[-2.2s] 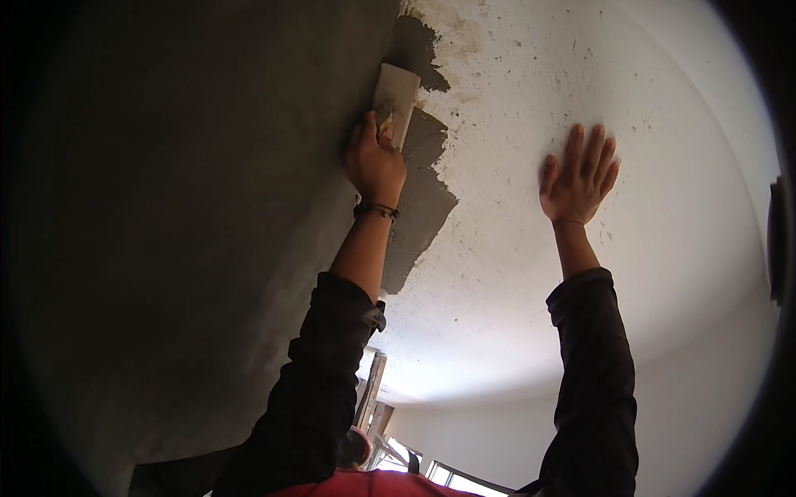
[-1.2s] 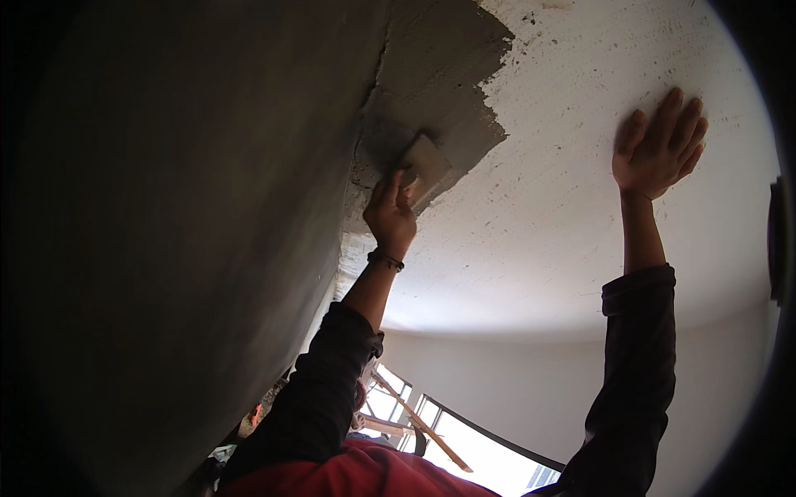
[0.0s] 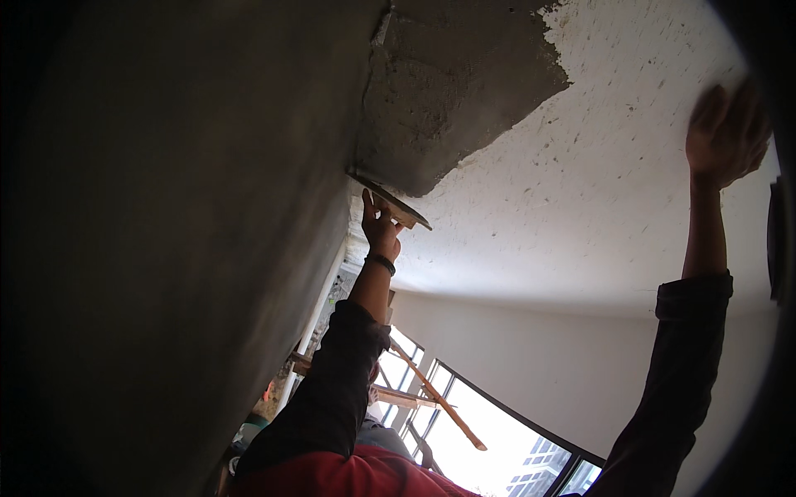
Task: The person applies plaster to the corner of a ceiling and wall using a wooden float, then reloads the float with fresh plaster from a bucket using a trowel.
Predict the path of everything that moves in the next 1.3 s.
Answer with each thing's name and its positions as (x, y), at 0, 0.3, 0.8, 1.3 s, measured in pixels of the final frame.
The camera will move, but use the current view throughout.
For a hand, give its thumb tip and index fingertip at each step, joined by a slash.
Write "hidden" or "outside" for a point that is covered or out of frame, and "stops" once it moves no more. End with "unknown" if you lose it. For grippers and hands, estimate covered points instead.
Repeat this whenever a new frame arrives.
wooden plastering float: (391, 203) (398, 185) (430, 129) (480, 50)
left hand: (386, 203)/(366, 189) (395, 189)/(373, 172) (424, 129)/(396, 110) (473, 43)/(428, 27)

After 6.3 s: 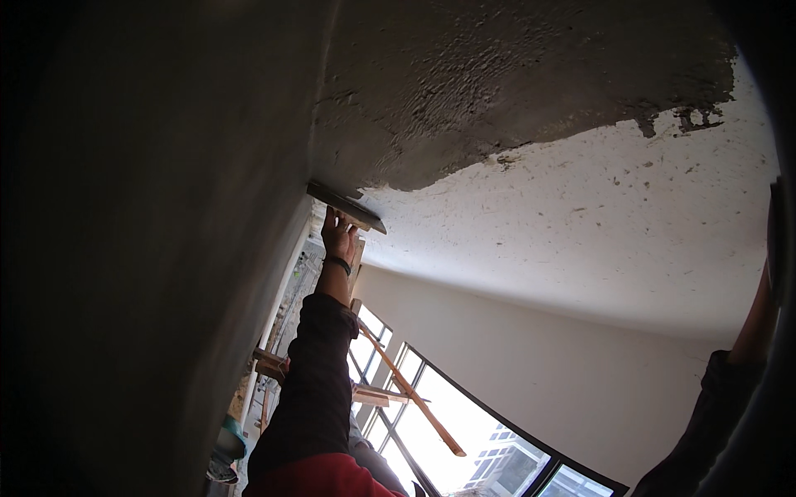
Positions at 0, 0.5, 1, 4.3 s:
wooden plastering float: (347, 207) (358, 201) (377, 166) (390, 192)
left hand: (344, 212)/(332, 200) (357, 206)/(343, 189) (368, 167)/(352, 146) (378, 194)/(374, 180)

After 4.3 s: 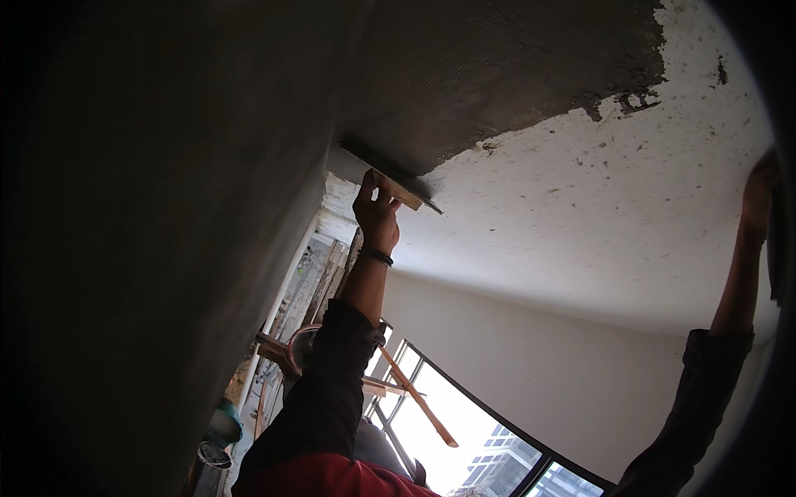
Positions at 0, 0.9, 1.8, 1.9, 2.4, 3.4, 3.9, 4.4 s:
wooden plastering float: (392, 179) (380, 164) (380, 72) (446, 101) (393, 148) hidden hidden hidden
left hand: (381, 180)/(378, 168) (375, 159)/(373, 149) (377, 106)/(363, 73) (433, 137)/(435, 103) (390, 145)/(387, 133) unknown

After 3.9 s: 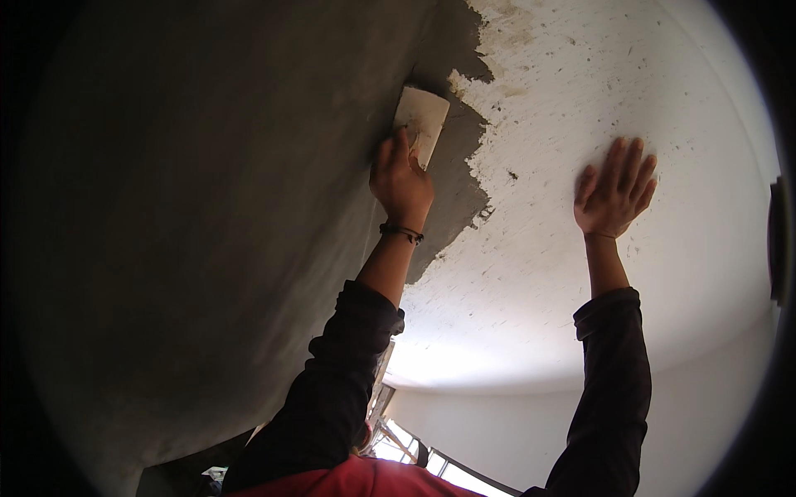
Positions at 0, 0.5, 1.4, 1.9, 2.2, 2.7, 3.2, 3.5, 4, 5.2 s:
wooden plastering float: (417, 129) (443, 94) (415, 157) (434, 76) (418, 108) (421, 89) (401, 167) (398, 207) (469, 143) (492, 139)
left hand: (413, 157)/(405, 131) (433, 122)/(441, 84) (411, 159)/(423, 126) (432, 75)/(447, 43) (416, 105)/(433, 73) (414, 94)/(434, 56) (393, 194)/(407, 160) (386, 221)/(387, 195) (442, 168)/(454, 142) (464, 163)/(481, 137)

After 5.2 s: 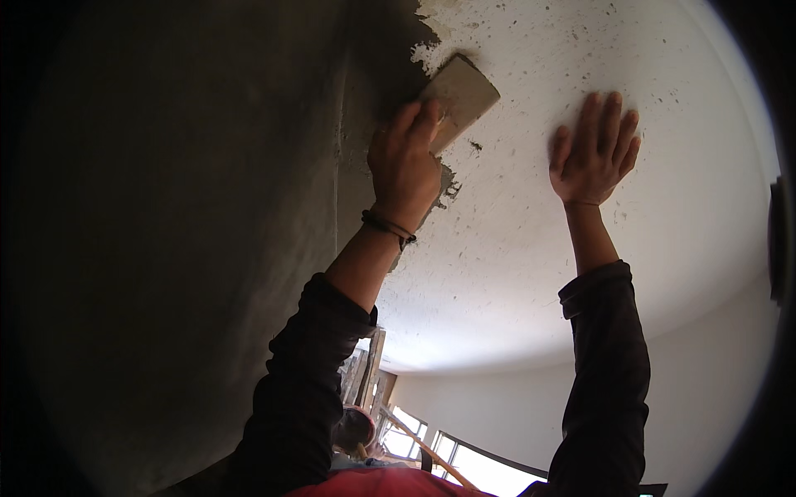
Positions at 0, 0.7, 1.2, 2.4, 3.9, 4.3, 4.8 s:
wooden plastering float: (450, 109) (370, 111) (376, 236) (419, 122) (390, 280) (385, 245) (400, 169)
left hand: (422, 139)/(438, 109) (367, 136)/(364, 108) (373, 236)/(362, 223) (405, 121)/(407, 124) (384, 277)/(380, 274) (374, 244)/(377, 240) (396, 168)/(390, 164)
right hand: (566, 130)/(591, 97) (568, 127)/(595, 94) (564, 126)/(591, 92) (570, 126)/(597, 96) (567, 124)/(602, 89) stops

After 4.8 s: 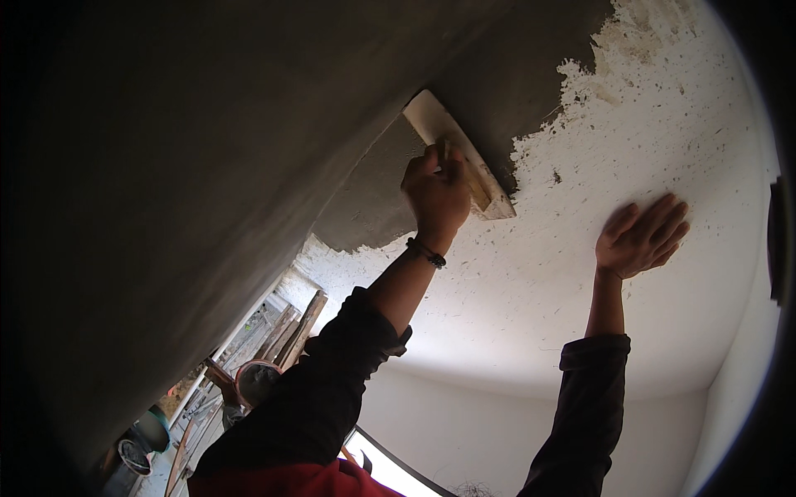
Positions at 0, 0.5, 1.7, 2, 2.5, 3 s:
wooden plastering float: (459, 157) (392, 237) (367, 243) (360, 238) (446, 167) (425, 234)
left hand: (457, 154)/(449, 146) (388, 233)/(382, 223) (362, 234)/(362, 232) (347, 229)/(354, 227) (440, 164)/(439, 159) (425, 246)/(419, 228)

